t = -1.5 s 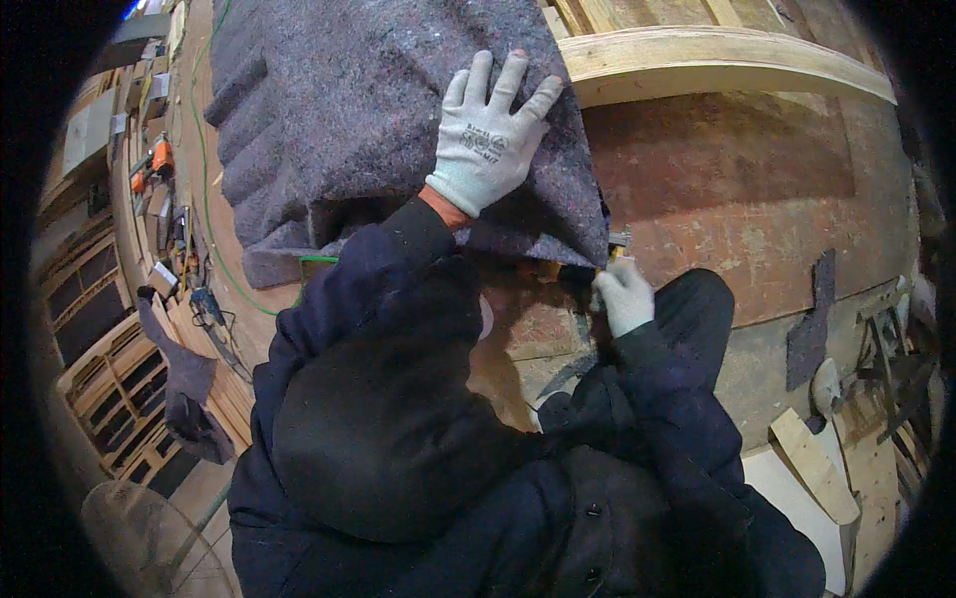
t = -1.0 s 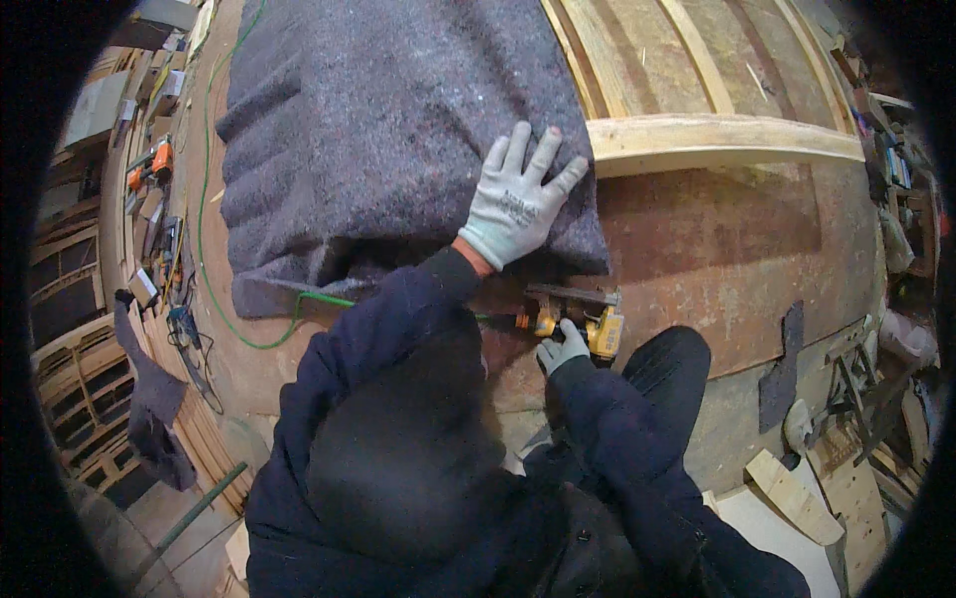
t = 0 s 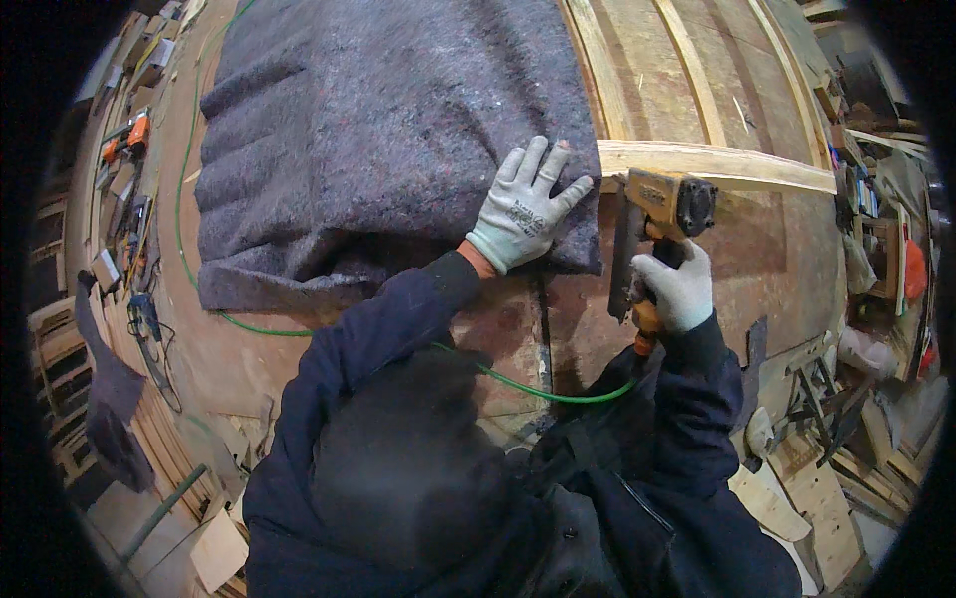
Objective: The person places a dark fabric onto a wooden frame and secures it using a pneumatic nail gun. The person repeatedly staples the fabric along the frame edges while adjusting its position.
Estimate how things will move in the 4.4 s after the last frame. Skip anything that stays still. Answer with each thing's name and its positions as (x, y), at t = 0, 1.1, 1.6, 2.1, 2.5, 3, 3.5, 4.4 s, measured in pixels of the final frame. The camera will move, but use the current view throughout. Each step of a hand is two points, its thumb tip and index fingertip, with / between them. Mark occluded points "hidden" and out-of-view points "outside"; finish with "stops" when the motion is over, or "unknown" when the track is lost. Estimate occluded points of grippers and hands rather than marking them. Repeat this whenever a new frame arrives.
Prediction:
yellow pneumatic nail gun: (654, 232) (608, 308) (564, 305) (564, 305) (564, 305) (564, 305) (564, 305) (619, 286)
dark gray felt fabric sheet: (403, 142) (385, 169) (385, 166) (383, 165) (379, 164) (393, 156) (409, 152) (408, 164)
left hand: (560, 207)/(588, 181) (370, 235)/(338, 198) (318, 248)/(318, 235) (311, 251)/(310, 237) (316, 254)/(317, 236) (296, 243)/(294, 225) (529, 181)/(526, 130) (530, 190)/(525, 130)
right hand: (637, 258)/(640, 241) (623, 297)/(618, 295) (633, 259)/(628, 255) (597, 219)/(593, 223) (602, 224)/(598, 226) (591, 220)/(590, 227) (595, 231)/(591, 241) (632, 278)/(630, 275)

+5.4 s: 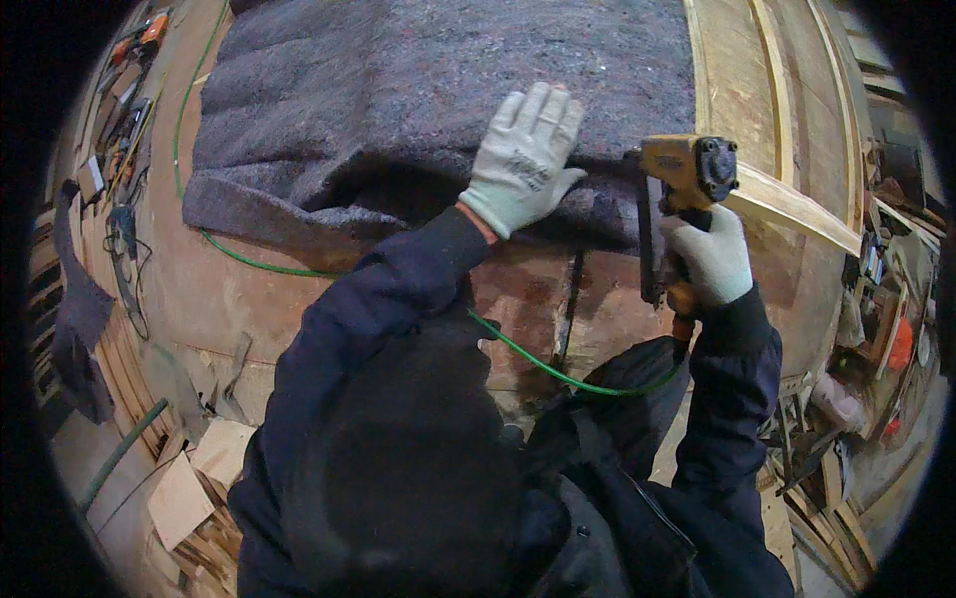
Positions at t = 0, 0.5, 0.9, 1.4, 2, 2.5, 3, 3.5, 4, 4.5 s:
yellow pneumatic nail gun: (683, 202) (551, 160) (430, 143) (341, 151) (455, 113) (415, 91) (398, 89) outside outside hidden
dark gray felt fabric sheet: (448, 112) (437, 101) (431, 102) (453, 51) (427, 89) (468, 51) stops
left hand: (577, 173)/(580, 104) (434, 162)/(381, 103) (391, 176)/(378, 141) (393, 177)/(385, 141) (402, 174)/(374, 134) (375, 205)/(373, 177) (196, 422)/(207, 413) (127, 319)/(141, 319) (94, 120)/(99, 129) unknown
right hand: (664, 225)/(663, 218) (577, 202)/(580, 194) (505, 185)/(507, 169) (410, 172)/(422, 160) (511, 207)/(517, 185) (475, 177)/(488, 157) (469, 173)/(492, 161) (371, 102)/(421, 97) (260, 0)/(297, 23) unknown

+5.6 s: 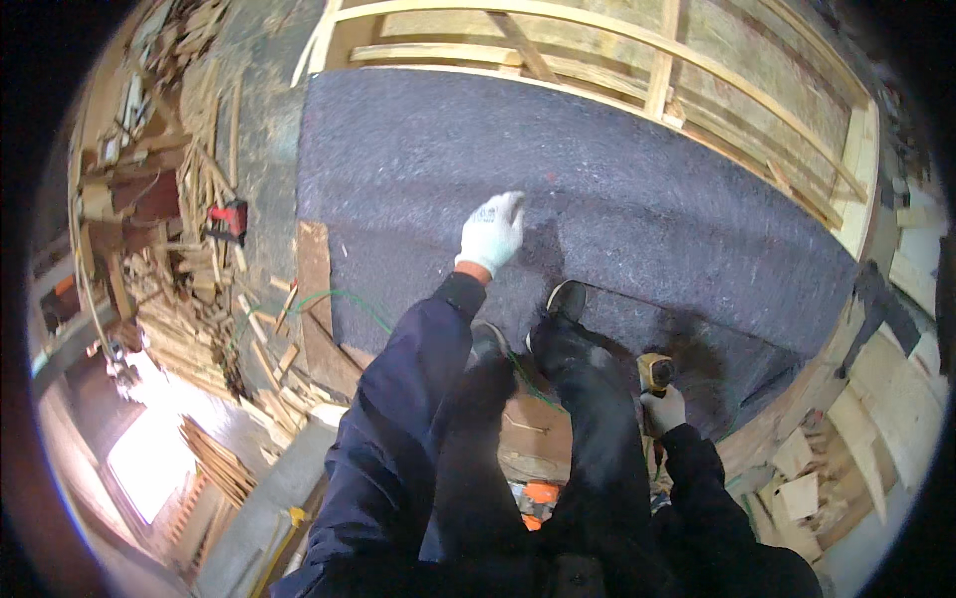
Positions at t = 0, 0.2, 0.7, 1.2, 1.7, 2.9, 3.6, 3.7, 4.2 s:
yellow pneumatic nail gun: (654, 380) (656, 359) (644, 343) (659, 337) (705, 213) (704, 174) (638, 129) (621, 123) (544, 92)
dark gray felt fabric sheet: (560, 232) (560, 232) (586, 205) (589, 194) (580, 196) (575, 194) (540, 182) (540, 182) (496, 169)
left hand: (520, 212)/(520, 196) (551, 142)/(556, 126) (593, 107)/(589, 94) (600, 96)/(592, 86) (606, 97)/(603, 86) (616, 100)/(608, 91) (564, 62)/(559, 56) (524, 47)/(518, 42) (481, 38)/(477, 39)
right hand: (644, 398)/(651, 390) (643, 373)/(648, 370) (628, 352)/(636, 351) (645, 345)/(652, 340) (703, 216)/(703, 220) (699, 171)/(701, 178) (630, 137)/(640, 148) (616, 131)/(627, 143) (538, 102)/(554, 111)

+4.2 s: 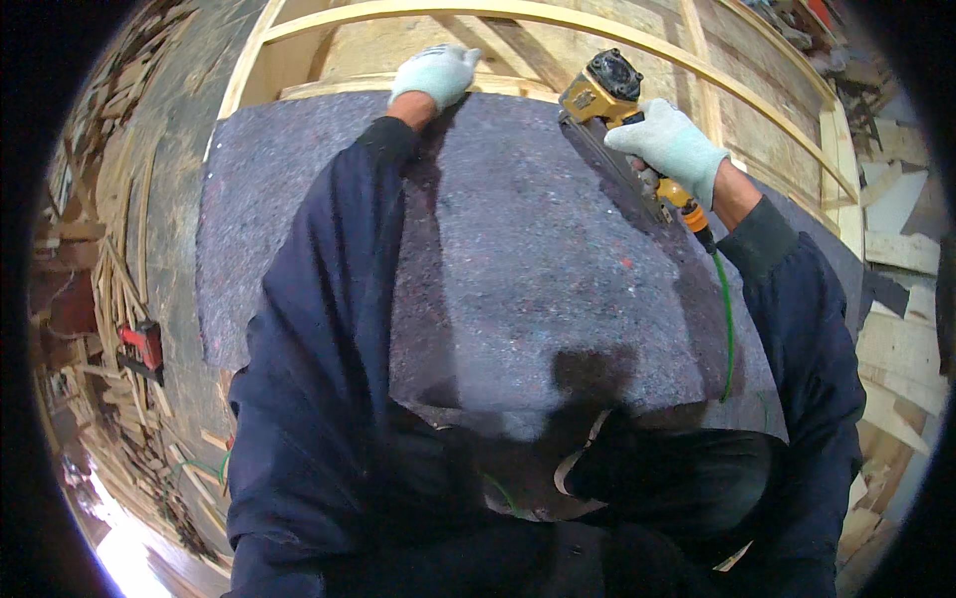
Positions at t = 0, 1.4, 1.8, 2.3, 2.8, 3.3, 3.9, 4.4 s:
yellow pneumatic nail gun: (612, 120) (281, 95) (268, 96) (249, 101) (316, 83) (799, 328) (806, 388) (845, 323)
dark gray felt fabric sheet: (515, 262) (359, 272) (350, 264) (344, 261) (365, 255) (539, 262) (731, 308) (763, 292)
left hand: (476, 51)/(461, 60) (214, 233)/(218, 228) (219, 232)/(223, 228) (216, 227)/(225, 230) (214, 229)/(222, 233) (201, 233)/(198, 228) (763, 188)/(756, 171) (771, 193)/(762, 179)
right hand: (607, 136)/(625, 153) (281, 109)/(299, 107) (265, 109)/(284, 109) (246, 114)/(262, 114) (313, 99)/(336, 92) (798, 348)/(800, 341) (811, 395)/(807, 398) (851, 320)/(845, 323)

